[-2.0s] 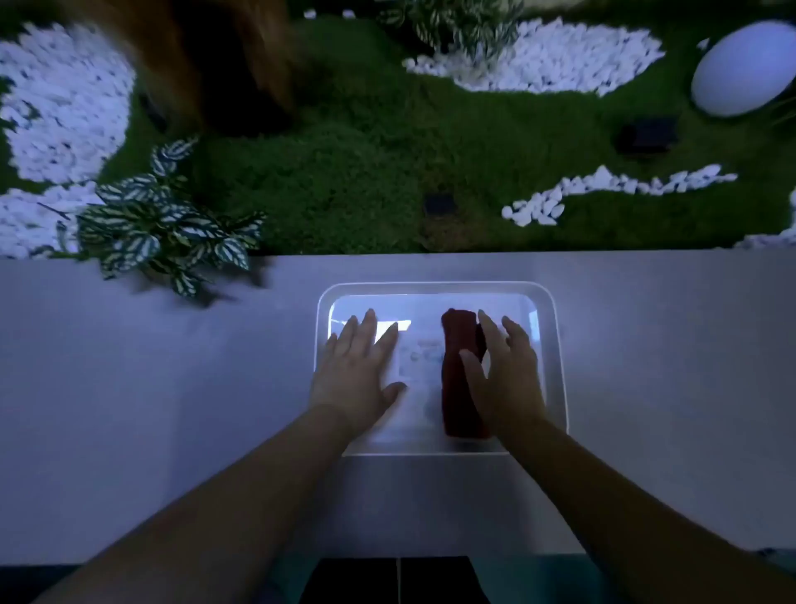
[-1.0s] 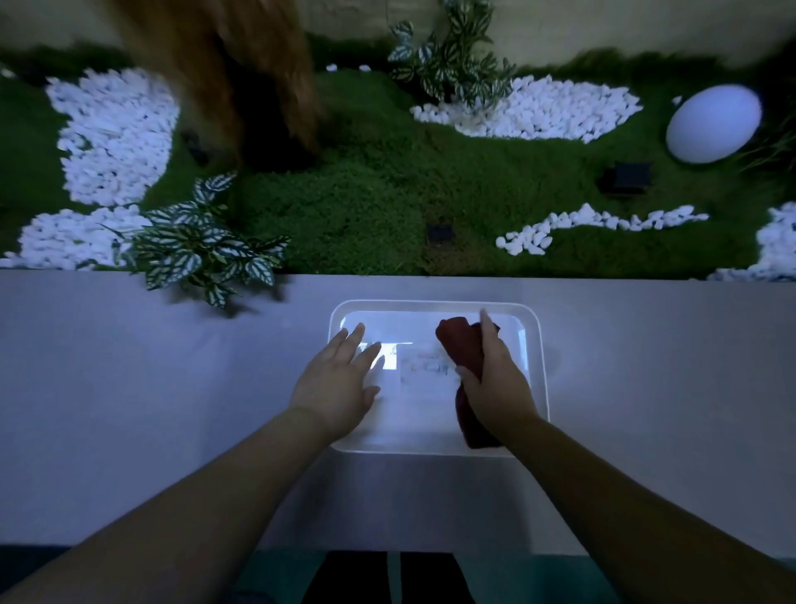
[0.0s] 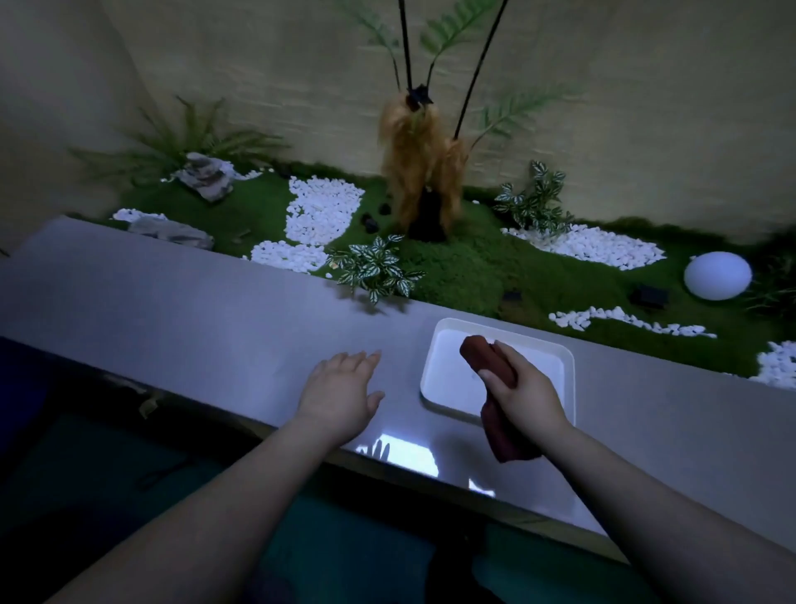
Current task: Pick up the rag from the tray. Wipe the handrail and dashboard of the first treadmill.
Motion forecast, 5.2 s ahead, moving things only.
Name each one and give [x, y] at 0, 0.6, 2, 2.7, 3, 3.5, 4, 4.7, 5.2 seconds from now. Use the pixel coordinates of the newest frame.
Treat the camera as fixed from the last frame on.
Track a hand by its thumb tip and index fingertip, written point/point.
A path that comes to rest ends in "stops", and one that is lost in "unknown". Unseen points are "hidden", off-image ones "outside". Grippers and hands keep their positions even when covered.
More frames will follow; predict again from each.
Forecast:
reddish-brown folded rag: [496, 399] [453, 522] hidden hidden hidden hidden hidden hidden hidden
left hand: [382, 386]/[375, 344] [281, 538]/[246, 475] unknown
right hand: [483, 370]/[495, 341] [423, 469]/[425, 415] unknown

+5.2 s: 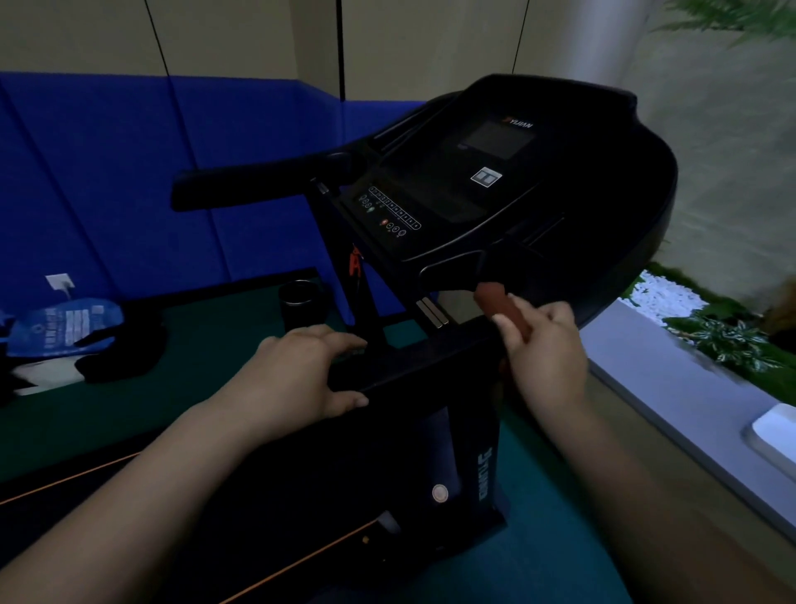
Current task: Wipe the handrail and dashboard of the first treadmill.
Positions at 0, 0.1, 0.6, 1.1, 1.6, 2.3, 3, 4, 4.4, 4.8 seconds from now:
reddish-brown folded rag: [500, 308] [474, 316] [348, 364] [282, 395] [272, 389] [178, 423] [268, 423] [338, 417] [313, 438] [295, 451]
left hand: [373, 396]/[371, 330] [345, 404]/[344, 336] [238, 459]/[253, 392] [159, 517]/[176, 422] [157, 500]/[174, 422] [157, 497]/[168, 429] [180, 480]/[195, 404] [259, 443]/[281, 384] [248, 447]/[274, 386] [208, 463]/[252, 399]
right hand: [497, 314]/[511, 289] [470, 324]/[485, 299] [344, 372]/[361, 345] [279, 411]/[295, 372] [264, 401]/[284, 367] [170, 438]/[193, 400] [261, 424]/[290, 381] [350, 402]/[402, 374] [328, 426]/[381, 402] [316, 432]/[371, 403]

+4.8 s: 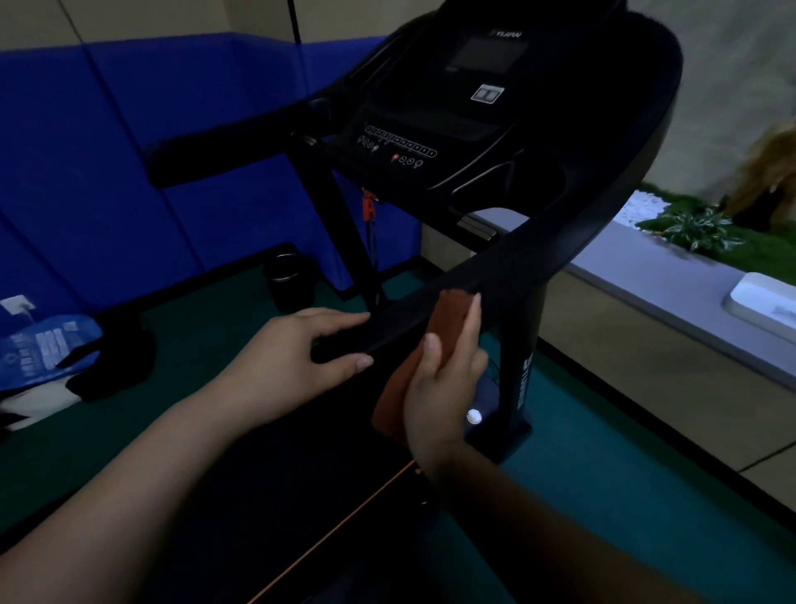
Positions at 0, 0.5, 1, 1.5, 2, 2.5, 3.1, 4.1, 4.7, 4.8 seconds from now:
reddish-brown folded rag: [420, 355] [395, 372] [393, 383] [361, 409] [375, 377] [442, 333] [490, 309] [593, 214] [594, 188] [570, 205]
left hand: [375, 363]/[379, 309] [324, 387]/[356, 320] [327, 382]/[357, 318] [336, 371]/[369, 313] [352, 355]/[387, 309] [384, 334]/[417, 294] [464, 283]/[490, 245] [541, 235]/[559, 199] stops
right hand: [435, 334]/[482, 295] [396, 364]/[438, 337] [397, 369]/[447, 350] [362, 407]/[399, 380] [365, 381]/[396, 357] [443, 338]/[478, 317] [479, 315]/[517, 296] [584, 215]/[608, 197] [584, 188]/[587, 171] [560, 211]/[555, 196]

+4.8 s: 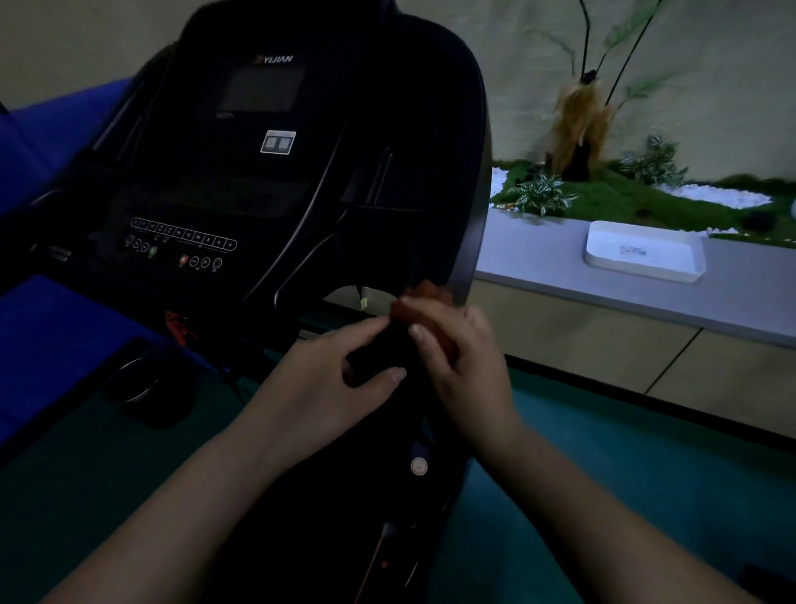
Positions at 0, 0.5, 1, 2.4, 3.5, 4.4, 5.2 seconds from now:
reddish-brown folded rag: [424, 309] [419, 320] [419, 325] outside outside [250, 563] [291, 493]
left hand: [404, 372]/[399, 309] [404, 378]/[391, 310] [392, 391]/[383, 322] outside outside [241, 583]/[253, 536] [282, 506]/[294, 468]
right hand: [413, 327]/[401, 297] [407, 345]/[396, 310] [409, 343]/[399, 303] outside outside/[244, 552] [281, 530]/[298, 461] [307, 475]/[320, 415]

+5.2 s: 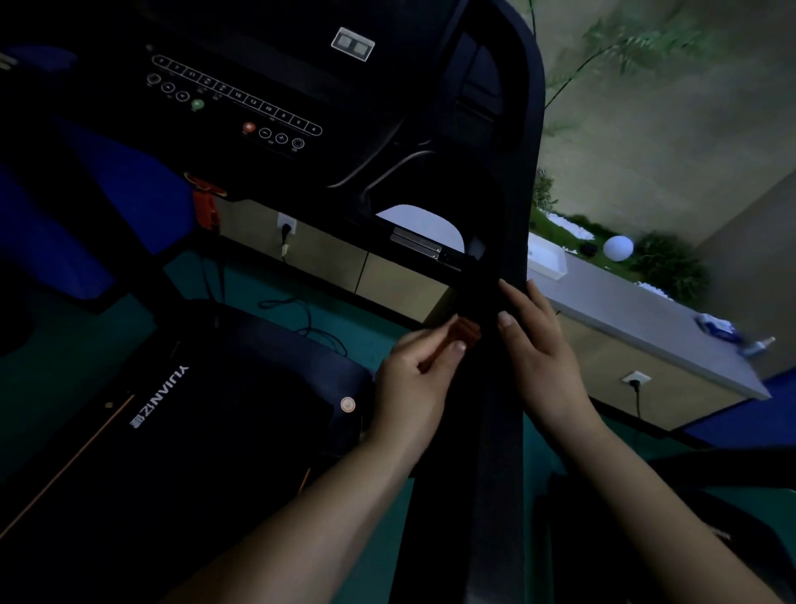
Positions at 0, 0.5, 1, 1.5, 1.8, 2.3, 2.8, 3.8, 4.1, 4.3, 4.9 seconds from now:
reddish-brown folded rag: [461, 334] [478, 308] [480, 266] [473, 278] [478, 291] [474, 328] [455, 420] outside outside outside outside
left hand: [457, 342]/[460, 318] [467, 311]/[473, 286] [471, 270]/[477, 252] [466, 283]/[473, 263] [469, 294]/[477, 270] [462, 332]/[469, 305] [440, 431]/[457, 392] outside/[429, 588] outside/[431, 569] outside outside/[517, 586]
right hand: [504, 311]/[502, 274] [505, 296]/[502, 260] [507, 297]/[501, 259] [508, 298]/[504, 258] [509, 296]/[503, 261] [506, 330]/[507, 290] [500, 426]/[506, 353] [493, 475]/[511, 392] [494, 472]/[512, 392] [488, 469]/[509, 392] [496, 469]/[506, 393]

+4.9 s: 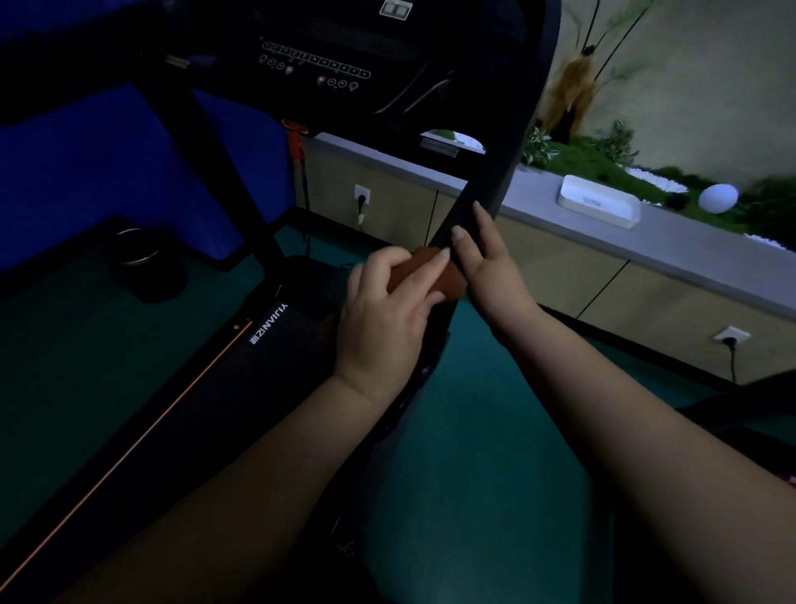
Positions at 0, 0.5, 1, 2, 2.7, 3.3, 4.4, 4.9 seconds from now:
reddish-brown folded rag: [429, 274] [447, 259] [453, 250] [501, 155] [443, 119] [443, 148] [442, 141] [440, 135]
left hand: [431, 293]/[442, 251] [437, 255]/[453, 232] [445, 239]/[461, 223] [489, 163]/[520, 136] [441, 124]/[446, 96] [441, 155]/[448, 138] [442, 146]/[442, 133] [441, 137]/[437, 128]
right hand: [451, 226]/[472, 201] [465, 237]/[472, 203] [473, 246]/[479, 200] [518, 137]/[536, 106] [498, 114]/[487, 110] [490, 105]/[487, 126] [502, 116]/[493, 128] [501, 117]/[494, 128]

